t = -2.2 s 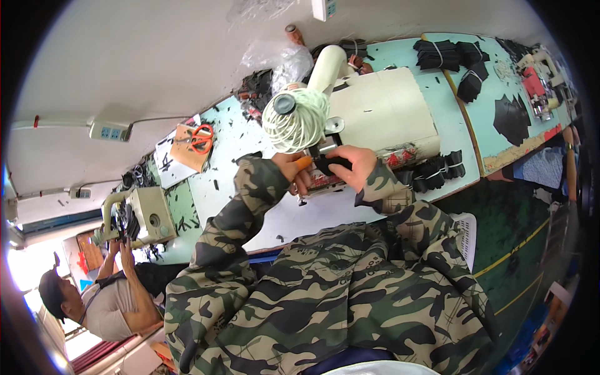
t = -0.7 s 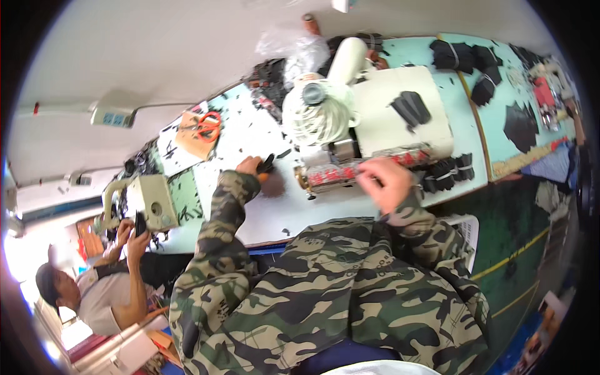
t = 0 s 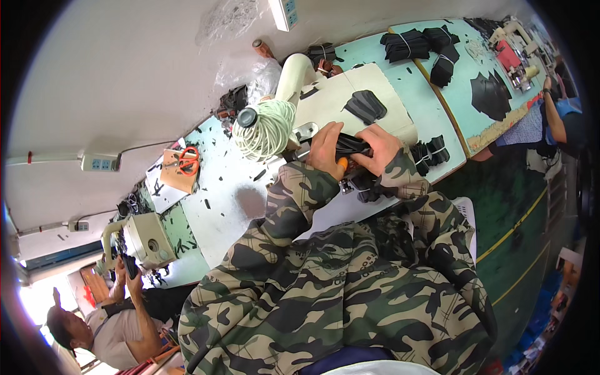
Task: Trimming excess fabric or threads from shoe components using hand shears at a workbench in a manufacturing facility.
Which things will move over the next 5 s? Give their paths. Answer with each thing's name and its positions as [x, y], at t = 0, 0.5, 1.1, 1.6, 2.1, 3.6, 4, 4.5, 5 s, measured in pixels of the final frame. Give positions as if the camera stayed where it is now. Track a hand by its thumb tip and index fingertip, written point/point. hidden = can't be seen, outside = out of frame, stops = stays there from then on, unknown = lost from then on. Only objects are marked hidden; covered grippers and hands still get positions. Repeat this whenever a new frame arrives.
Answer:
stack of black leather pieces: [352, 145] [350, 147] [336, 148] [327, 169] [304, 185] [278, 180] [283, 177] [298, 177] [316, 166]
left hand: [341, 158]/[341, 128] [340, 160]/[331, 118] [337, 143]/[342, 140] [328, 178]/[322, 166] [290, 174]/[314, 173] [272, 168]/[281, 170] [275, 164]/[285, 164] [284, 167]/[292, 172] [274, 170]/[282, 173]
right hand: [355, 158]/[358, 140] [352, 160]/[355, 136] [343, 170]/[345, 148] [327, 177]/[332, 154] [319, 177]/[314, 170] [318, 164]/[315, 157] stops

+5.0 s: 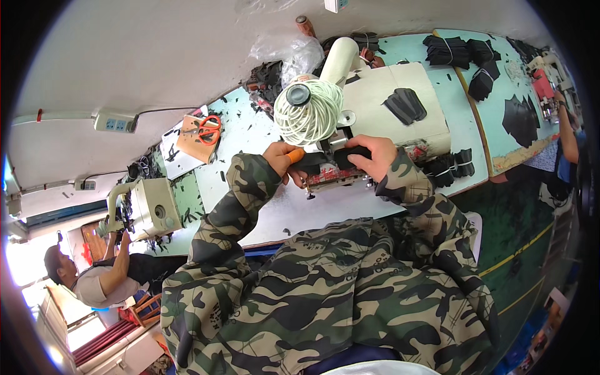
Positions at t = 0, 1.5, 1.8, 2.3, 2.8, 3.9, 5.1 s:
stack of black leather pieces: [352, 157] [349, 159] [335, 174] [337, 174] [329, 178] [311, 166] [322, 165]
left hand: [304, 152]/[311, 156] [318, 158]/[319, 166] [348, 198]/[334, 175] [331, 184]/[327, 163] [326, 185]/[330, 166] [307, 150]/[316, 166] [307, 151]/[315, 156]
right hand: [353, 157]/[351, 146] [352, 160]/[351, 146] [340, 177]/[337, 164] [332, 180]/[337, 156] [329, 183]/[337, 156] [345, 154]/[347, 150] [345, 156]/[342, 146]

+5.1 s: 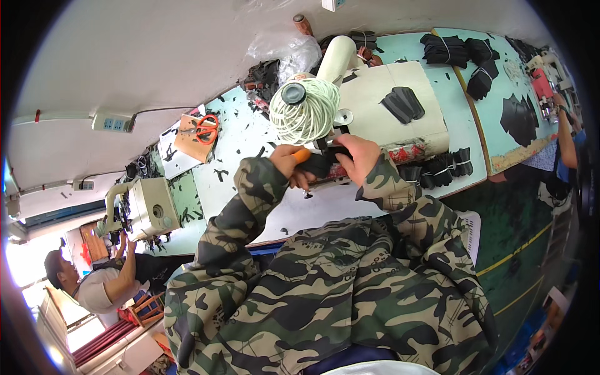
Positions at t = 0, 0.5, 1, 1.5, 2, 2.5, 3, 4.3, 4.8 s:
stack of black leather pieces: [402, 104] [402, 104] [402, 104] [402, 104] [402, 104] [402, 104] [402, 104] [334, 217] [320, 217]
stack of black leather pieces: [318, 164] [305, 161] [348, 160] [348, 158] [389, 113] [386, 118] [386, 117] hidden hidden
left hand: [304, 151]/[311, 155] [294, 152]/[302, 156] [303, 150]/[311, 154] [293, 154]/[302, 159] [305, 154]/[314, 155] [299, 156]/[306, 162] [319, 160]/[319, 172] [358, 215]/[359, 193] [343, 229]/[337, 191]
right hand: [341, 155]/[339, 145] [348, 158]/[346, 147] [347, 161]/[345, 149] [348, 162]/[345, 150] [382, 131]/[386, 113] [361, 154]/[362, 143] [389, 133]/[385, 122] [341, 233]/[338, 213] [336, 220]/[335, 201]

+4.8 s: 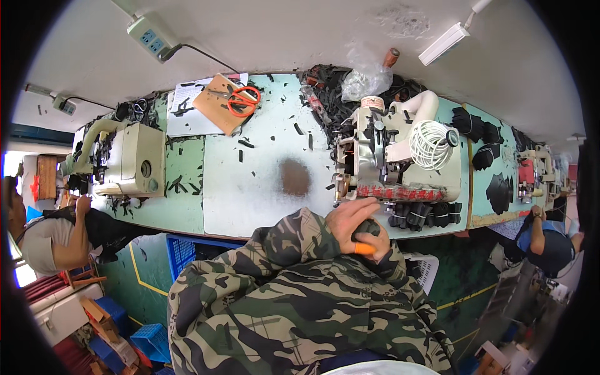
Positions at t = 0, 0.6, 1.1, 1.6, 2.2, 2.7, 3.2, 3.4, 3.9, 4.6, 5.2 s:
stack of black leather pieces: [367, 230] [347, 225] [356, 224] [373, 239] [423, 256] [442, 261] [447, 254] [448, 252] [446, 258] hidden hidden
white tying string: hidden hidden hidden hidden hidden hidden [440, 260] [433, 258] [419, 252] hidden hidden
left hand: [373, 244]/[380, 210] [360, 228]/[352, 210] [409, 172]/[423, 163] [441, 134]/[452, 131] [414, 43]/[410, 34] [431, 239]/[436, 237] [434, 271]/[443, 252] [414, 230]/[415, 229] [414, 250]/[409, 252] [416, 247]/[414, 245] [402, 214]/[389, 188]
right hand: [359, 235]/[358, 218] [333, 234]/[346, 207] [344, 233]/[345, 227] [352, 242]/[356, 237] [395, 252]/[398, 239] [416, 259]/[416, 248] [403, 236]/[402, 234] [424, 256]/[422, 251] [422, 257]/[419, 256] [407, 262]/[405, 253] [434, 210]/[442, 193]

